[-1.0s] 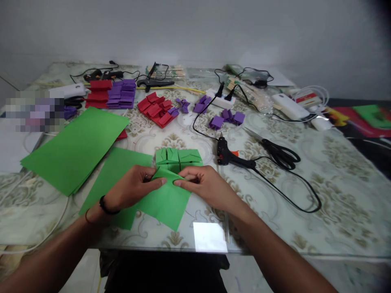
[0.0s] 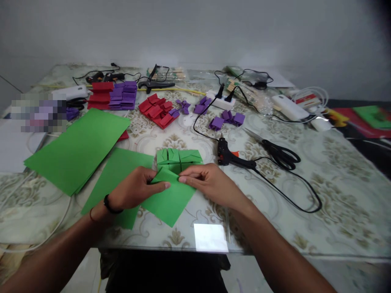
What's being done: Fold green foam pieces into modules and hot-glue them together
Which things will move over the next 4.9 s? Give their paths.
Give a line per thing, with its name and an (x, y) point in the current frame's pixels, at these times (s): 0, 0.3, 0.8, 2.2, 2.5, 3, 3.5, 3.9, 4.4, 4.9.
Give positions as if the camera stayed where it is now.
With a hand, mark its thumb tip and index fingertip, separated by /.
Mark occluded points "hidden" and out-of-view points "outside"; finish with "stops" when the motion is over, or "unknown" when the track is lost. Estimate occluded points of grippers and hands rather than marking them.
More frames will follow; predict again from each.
small creased green sheet: (167, 196) (170, 203) (171, 212) (173, 206) (170, 202) (155, 181) (169, 204) (164, 204) (162, 197) (180, 191)
right hand: (176, 180)/(178, 183) (171, 183)/(176, 187) (167, 187)/(178, 191) (172, 180)/(174, 184) (171, 182)/(175, 186) (192, 164)/(193, 168) (176, 181)/(176, 182) (181, 187)/(181, 187) (175, 181)/(176, 184) (187, 171)/(188, 173)

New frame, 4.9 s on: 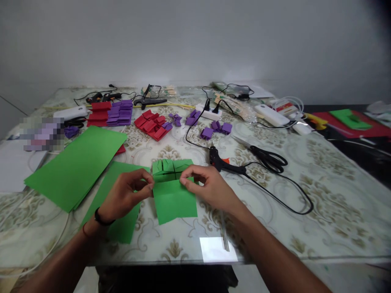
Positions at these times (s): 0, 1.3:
small creased green sheet: (175, 200) (167, 194)
left hand: (158, 187)/(152, 188) (162, 185)/(167, 185)
right hand: (180, 181)/(182, 183) (170, 185)/(169, 187)

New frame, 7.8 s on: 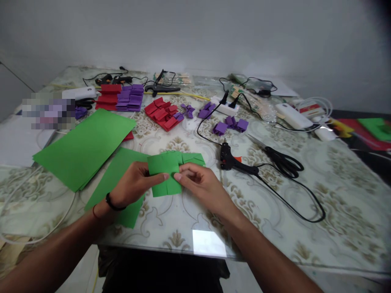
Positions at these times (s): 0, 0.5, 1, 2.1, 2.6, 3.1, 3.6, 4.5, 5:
small creased green sheet: (165, 173) (167, 179) (168, 183) (165, 177) (164, 172) (161, 171) (170, 180) (165, 193) (169, 188)
left hand: (169, 175)/(160, 184) (172, 178)/(168, 186) (174, 183)/(170, 190) unknown
right hand: (171, 175)/(177, 178) (170, 174)/(182, 180) (174, 170)/(185, 182) (172, 173)/(180, 182) (171, 174)/(183, 188) (172, 172)/(181, 184) (180, 176)/(185, 181) (178, 186)/(183, 187) (180, 176)/(181, 176)

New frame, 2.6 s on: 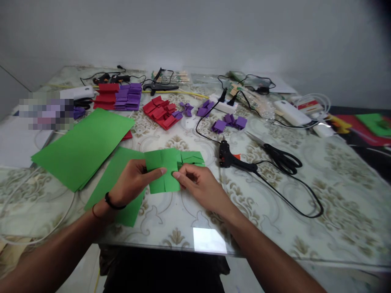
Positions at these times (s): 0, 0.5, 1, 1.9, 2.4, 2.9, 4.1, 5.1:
small creased green sheet: (163, 171) (160, 169) (168, 178) (164, 191) (168, 186) (170, 192) (164, 185) (182, 185)
left hand: (167, 170)/(162, 178) (168, 172)/(164, 176) (172, 182)/(157, 187) (168, 177)/(165, 184) (168, 174)/(168, 179) (170, 184)/(172, 186) (161, 171)/(160, 177) (159, 173)/(156, 177)
right hand: (170, 173)/(182, 186) (171, 170)/(180, 182) (179, 174)/(183, 179) (177, 184)/(182, 185) (178, 174)/(180, 174) (175, 185)/(175, 187) (192, 179)/(191, 178) (191, 176)/(190, 176)

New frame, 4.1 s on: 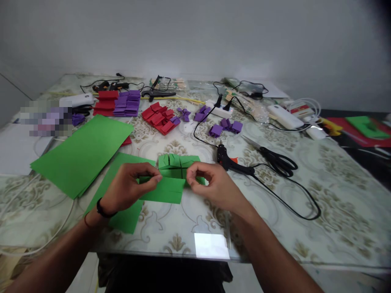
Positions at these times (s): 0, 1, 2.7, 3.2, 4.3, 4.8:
small creased green sheet: (164, 190) (181, 190) (173, 189) (171, 187) (171, 186) (168, 193)
right hand: (191, 184)/(190, 183) (190, 181)/(189, 181) (177, 178)/(182, 183) (179, 181)/(178, 184) (179, 179)/(179, 180) (181, 186)/(181, 188)

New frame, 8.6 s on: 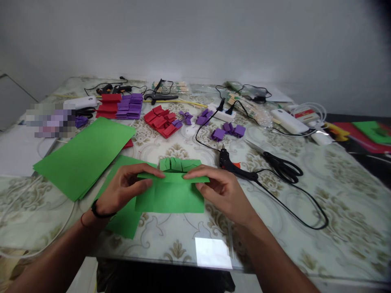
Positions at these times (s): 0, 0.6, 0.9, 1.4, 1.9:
small creased green sheet: (172, 191) (165, 192) (168, 205) (163, 217) (164, 206)
left hand: (154, 179)/(162, 178) (164, 180)/(159, 166) (170, 187)/(165, 181) (172, 193)/(157, 199) (175, 194)/(176, 191)
right hand: (193, 183)/(183, 181) (175, 196)/(170, 182) (168, 191)/(179, 200) (167, 190)/(173, 189) (170, 181)/(181, 189)

